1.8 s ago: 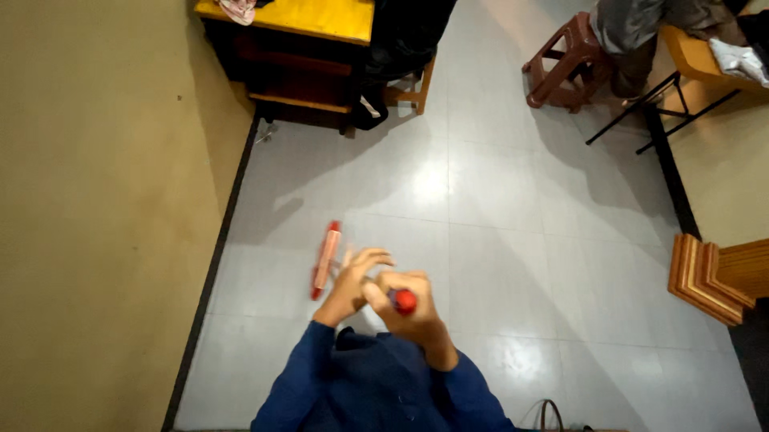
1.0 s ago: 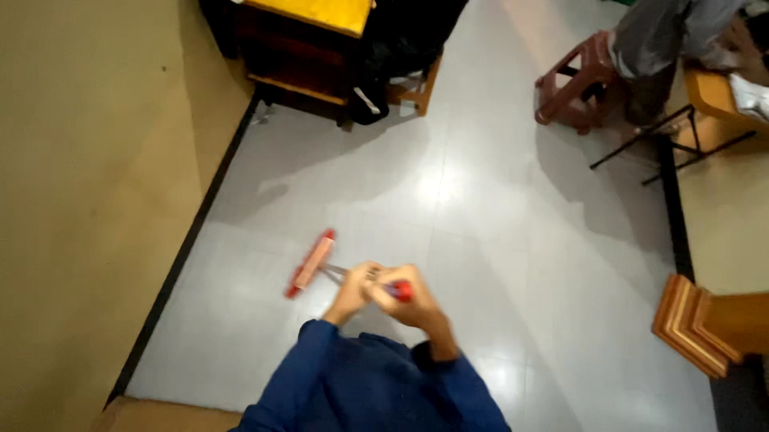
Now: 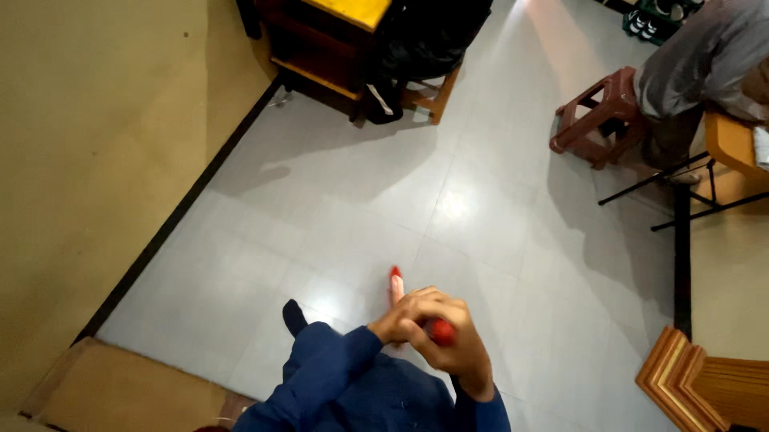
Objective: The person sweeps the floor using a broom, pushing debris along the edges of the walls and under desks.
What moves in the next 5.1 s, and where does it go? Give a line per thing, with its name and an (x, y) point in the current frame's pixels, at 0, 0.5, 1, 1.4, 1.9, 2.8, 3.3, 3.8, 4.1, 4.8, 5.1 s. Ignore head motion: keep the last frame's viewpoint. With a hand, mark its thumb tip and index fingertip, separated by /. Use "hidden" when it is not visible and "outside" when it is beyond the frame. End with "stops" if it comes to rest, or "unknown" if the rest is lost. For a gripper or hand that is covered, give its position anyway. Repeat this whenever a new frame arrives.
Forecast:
red broom with metal handle: (396, 287) (205, 166) (182, 91) (214, 94) (262, 155) (295, 297) (372, 428) outside outside outside outside
left hand: (435, 338)/(448, 318) (316, 225)/(305, 213) (258, 181)/(260, 171) (286, 151)/(295, 153) (268, 199)/(289, 211) (291, 393)/(299, 390) outside outside outside outside outside
right hand: (402, 326)/(413, 328) (304, 242)/(314, 258) (225, 163)/(231, 167) (239, 108)/(252, 119) (207, 140)/(212, 145) (284, 356)/(274, 372) (274, 422)/outside outside outside outside outside

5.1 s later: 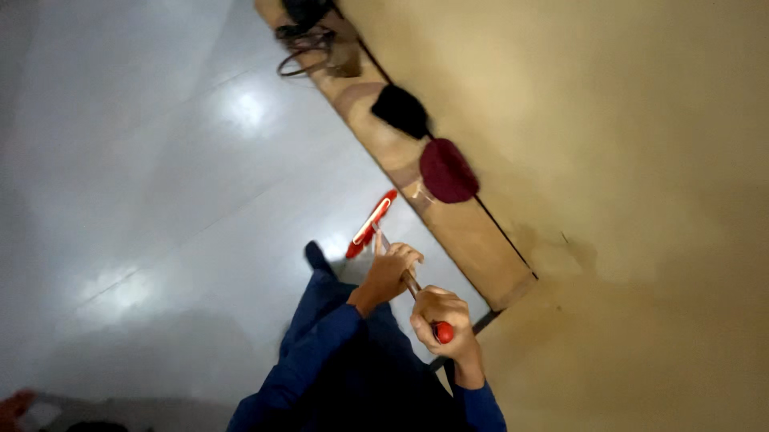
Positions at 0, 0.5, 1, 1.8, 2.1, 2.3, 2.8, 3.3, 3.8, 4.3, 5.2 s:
red broom with metal handle: (373, 223) (246, 168) (195, 187) (104, 163) (64, 129) (61, 176) outside outside outside outside outside
left hand: (412, 270)/(420, 262) (318, 218)/(325, 213) (295, 199)/(290, 209) (195, 190)/(191, 183) (184, 177)/(176, 176) (142, 235)/(132, 210) (176, 424)/outside outside (175, 424)/(172, 423) outside outside
right hand: (410, 313)/(424, 325) (307, 238)/(318, 249) (255, 237)/(264, 248) (149, 214)/(174, 218) (139, 218)/(158, 213) (77, 279)/(104, 264) outside outside outside outside outside

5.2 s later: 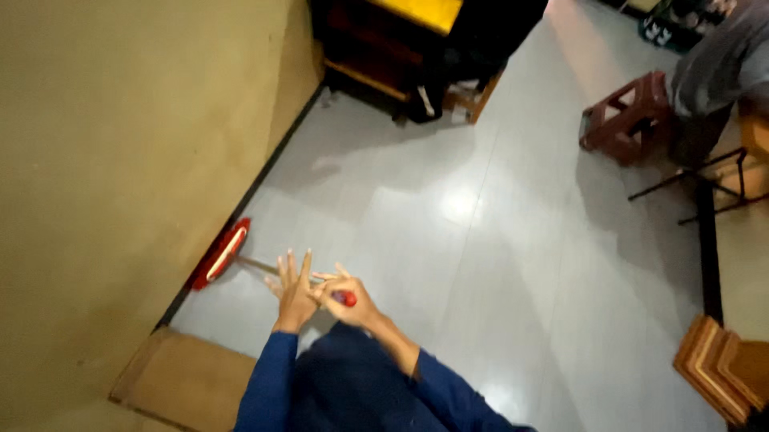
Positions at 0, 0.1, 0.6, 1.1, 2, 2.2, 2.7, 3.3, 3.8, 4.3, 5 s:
red broom with metal handle: (225, 254) (234, 258) (382, 307) (437, 321) outside outside outside outside outside outside outside
left hand: (326, 289)/(307, 256) (336, 286)/(320, 249) (444, 324)/(453, 306) (465, 334)/(468, 309) outside outside outside outside outside outside outside
right hand: (318, 297)/(322, 306) (336, 301)/(333, 305) (440, 325)/(448, 338) (462, 333)/(462, 340) outside outside outside outside outside outside outside

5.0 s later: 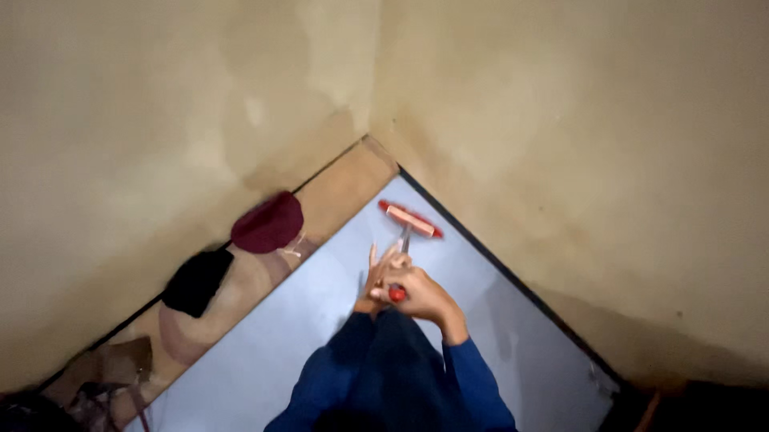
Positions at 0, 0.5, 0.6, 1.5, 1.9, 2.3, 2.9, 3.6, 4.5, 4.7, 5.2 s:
red broom with metal handle: (410, 220) (270, 342) (241, 374) (372, 168) (441, 171) (382, 231) (282, 392) outside outside outside outside
left hand: (412, 281)/(409, 274) (340, 286)/(335, 298) (314, 295)/(316, 301) (430, 196)/(424, 184) (427, 216)/(416, 198) (375, 242)/(356, 226) (307, 342)/(291, 330) (272, 398)/(252, 395) outside outside outside
right hand: (374, 295)/(391, 295) (318, 278)/(333, 287) (298, 276)/(311, 292) (422, 193)/(434, 202) (385, 252)/(405, 242) (362, 279)/(380, 272) (293, 365)/(300, 367) (263, 405)/(279, 414) outside outside outside

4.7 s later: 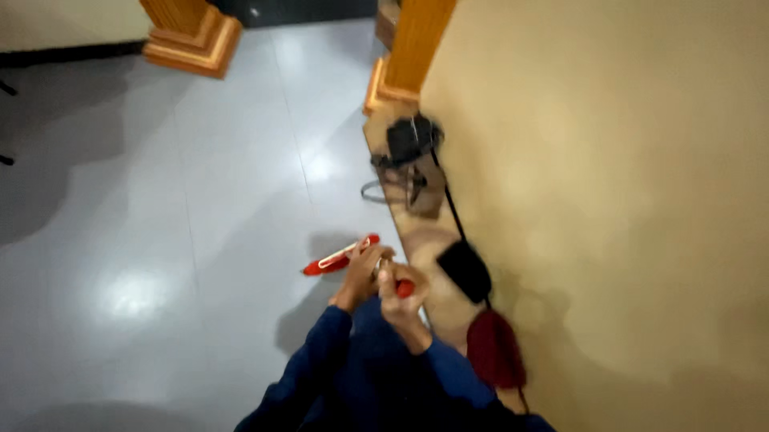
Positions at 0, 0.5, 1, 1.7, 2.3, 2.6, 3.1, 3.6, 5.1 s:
red broom with metal handle: (340, 257) (333, 153) (308, 173) outside outside outside outside outside outside
left hand: (391, 270)/(392, 254) (363, 199)/(359, 195) (340, 224)/(333, 212) outside outside outside outside outside outside
right hand: (382, 268)/(381, 275) (346, 206)/(356, 218) (306, 251)/(331, 252) outside outside outside outside outside outside

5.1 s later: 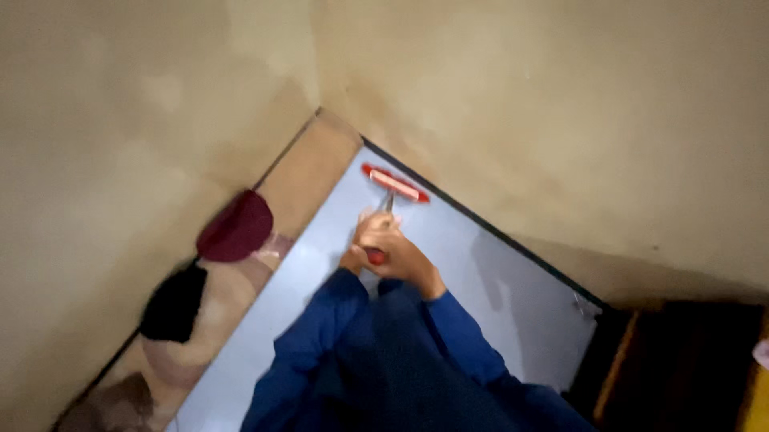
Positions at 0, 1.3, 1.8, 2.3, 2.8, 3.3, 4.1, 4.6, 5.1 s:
red broom with metal handle: (394, 184) (425, 209) (378, 233) (399, 210) (339, 287) (273, 335) (336, 205) (269, 291) (316, 252)
left hand: (391, 244)/(392, 230) (428, 262)/(437, 243) (433, 263)/(418, 268) (411, 256)/(407, 255) (417, 262)/(417, 266) (365, 292)/(362, 297) (360, 267)/(353, 264) (344, 293)/(324, 311) (395, 295)/(367, 308)
right hand: (352, 251)/(361, 249) (402, 255)/(413, 257) (431, 284)/(432, 291) (389, 313)/(393, 306) (415, 262)/(424, 283) (372, 293)/(380, 317) (327, 333)/(332, 327) (301, 346)/(314, 350) (345, 408)/(375, 412)

